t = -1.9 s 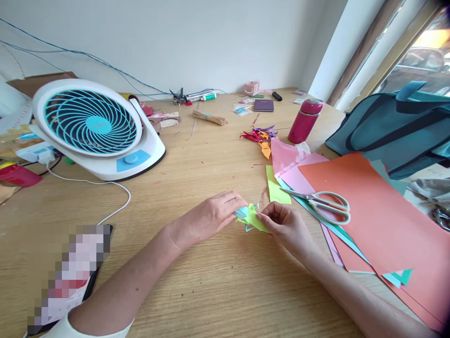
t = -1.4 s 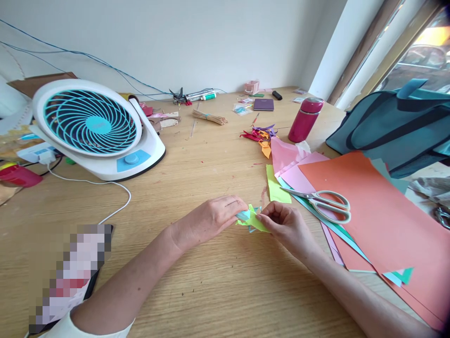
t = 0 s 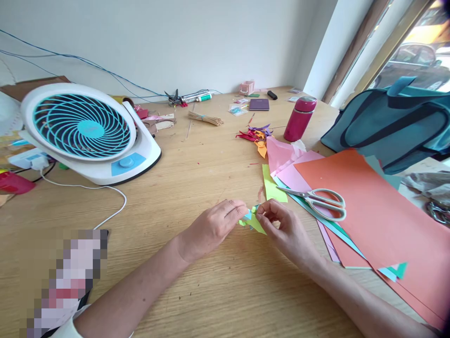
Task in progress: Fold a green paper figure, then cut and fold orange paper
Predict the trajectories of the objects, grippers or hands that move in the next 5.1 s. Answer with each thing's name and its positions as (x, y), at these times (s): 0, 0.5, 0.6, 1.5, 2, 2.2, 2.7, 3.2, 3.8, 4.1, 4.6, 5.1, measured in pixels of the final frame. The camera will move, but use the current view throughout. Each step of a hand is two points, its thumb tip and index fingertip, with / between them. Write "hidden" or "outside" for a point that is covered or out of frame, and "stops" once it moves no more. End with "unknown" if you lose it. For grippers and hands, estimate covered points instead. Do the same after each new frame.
right hand: (257, 215)/(258, 221) (255, 215)/(258, 219) (255, 215)/(257, 218) (261, 219)/(252, 204) (260, 219)/(250, 207) (260, 221)/(249, 207) (265, 219)/(250, 207) (259, 222)/(257, 206) (260, 221)/(252, 211) (261, 224)/(256, 211) (259, 221)/(253, 209) (258, 219)/(254, 208)

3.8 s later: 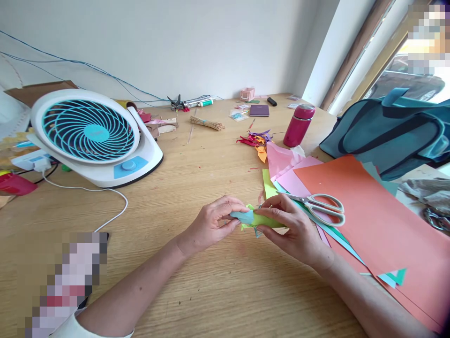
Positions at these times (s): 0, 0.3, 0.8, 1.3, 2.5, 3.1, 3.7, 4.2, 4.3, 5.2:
left hand: (238, 219)/(251, 213) (237, 219)/(250, 214) (236, 217)/(249, 212) (238, 219)/(251, 211) (241, 219)/(247, 211) (239, 221)/(251, 211) (235, 218)/(249, 210) (238, 219)/(250, 214) (239, 220)/(251, 215) (251, 218)/(251, 208)
right hand: (260, 225)/(253, 215) (261, 229)/(257, 215) (259, 225)/(254, 213) (259, 223)/(255, 212) (256, 219)/(254, 215) (259, 220)/(257, 210) (263, 212)/(265, 207) (262, 211)/(262, 214) (261, 213)/(263, 219) (260, 212)/(258, 216)

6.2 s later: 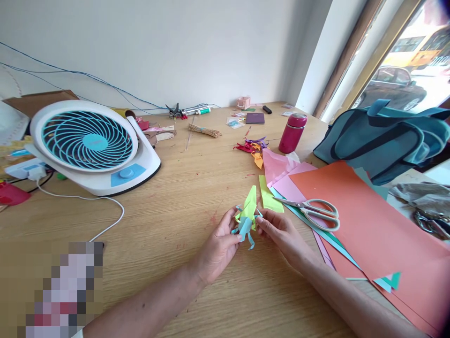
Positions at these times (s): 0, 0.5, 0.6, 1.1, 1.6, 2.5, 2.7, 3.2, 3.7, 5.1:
left hand: (247, 236)/(246, 207) (250, 228)/(245, 208) (247, 223)/(247, 210) (252, 234)/(245, 210) (247, 235)/(245, 217) (243, 232)/(245, 221) (244, 232)/(245, 221) (244, 228)/(243, 219) (241, 231)/(245, 219) (246, 221)/(242, 228)
right hand: (255, 217)/(254, 224) (254, 221)/(251, 222) (254, 220)/(251, 222) (257, 215)/(256, 226) (254, 222)/(260, 230) (260, 217)/(265, 198) (260, 223)/(257, 207) (257, 231)/(254, 219) (257, 231)/(251, 219) (258, 232)/(247, 222)

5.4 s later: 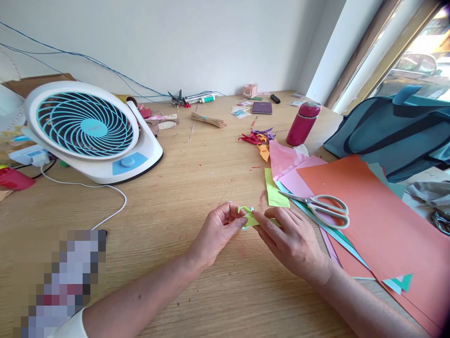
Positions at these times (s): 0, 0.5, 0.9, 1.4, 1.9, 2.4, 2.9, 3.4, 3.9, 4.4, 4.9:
left hand: (252, 217)/(246, 218) (249, 214)/(246, 220) (241, 212)/(244, 212) (244, 222)/(249, 224) (246, 225)/(248, 229) (239, 211)/(241, 219) (250, 218)/(248, 227) (253, 220)/(249, 230) (249, 217)/(248, 229) (245, 217)/(250, 228) (239, 209)/(242, 219)
right hand: (264, 224)/(252, 214) (256, 228)/(249, 216) (261, 222)/(254, 214) (259, 225)/(252, 220) (258, 229)/(250, 222) (262, 225)/(256, 215) (258, 229)/(252, 214) (257, 228)/(249, 213) (255, 228)/(250, 216) (254, 228)/(253, 219) (257, 225)/(256, 218)

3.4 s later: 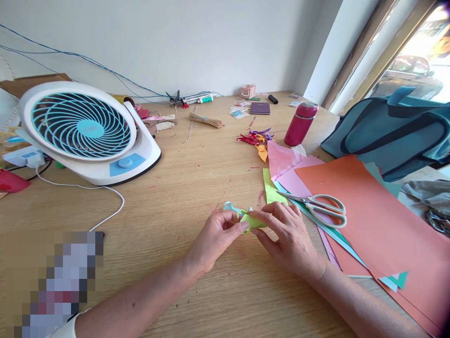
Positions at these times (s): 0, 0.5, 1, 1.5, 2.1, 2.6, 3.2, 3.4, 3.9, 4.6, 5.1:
left hand: (252, 221)/(247, 230) (247, 217)/(247, 230) (244, 217)/(249, 228) (238, 209)/(241, 220) (236, 223)/(242, 214) (240, 221)/(243, 213) (236, 217)/(240, 209) (236, 218)/(241, 210) (240, 220)/(243, 210) (244, 222)/(244, 213) (239, 220)/(247, 212)
right hand: (256, 228)/(248, 213) (254, 228)/(248, 217) (253, 228)/(252, 219) (255, 225)/(254, 219) (256, 222)/(256, 215) (258, 221)/(257, 215) (262, 221)/(258, 213) (262, 219)/(258, 213) (259, 220)/(256, 213) (259, 222)/(255, 215) (259, 224)/(255, 218)

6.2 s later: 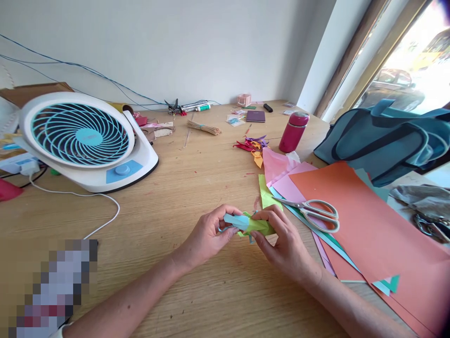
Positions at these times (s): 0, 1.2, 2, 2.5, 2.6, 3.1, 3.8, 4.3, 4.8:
green and blue paper figure: (249, 224) (249, 222) (250, 223) (249, 222) (249, 222) (250, 224) (243, 213) (245, 217) (245, 219)
left hand: (240, 228)/(243, 219) (236, 228)/(242, 215) (235, 229)/(243, 217) (234, 229)/(243, 215) (234, 230)/(242, 216) (237, 230)/(244, 218) (232, 221)/(231, 209) (236, 224)/(234, 213) (239, 226)/(241, 214)
right hand: (255, 232)/(252, 223) (256, 231)/(253, 220) (256, 231)/(253, 222) (257, 232)/(254, 221) (257, 232)/(255, 222) (255, 231)/(251, 221) (285, 200)/(277, 193) (263, 214)/(260, 209) (260, 216)/(258, 215)

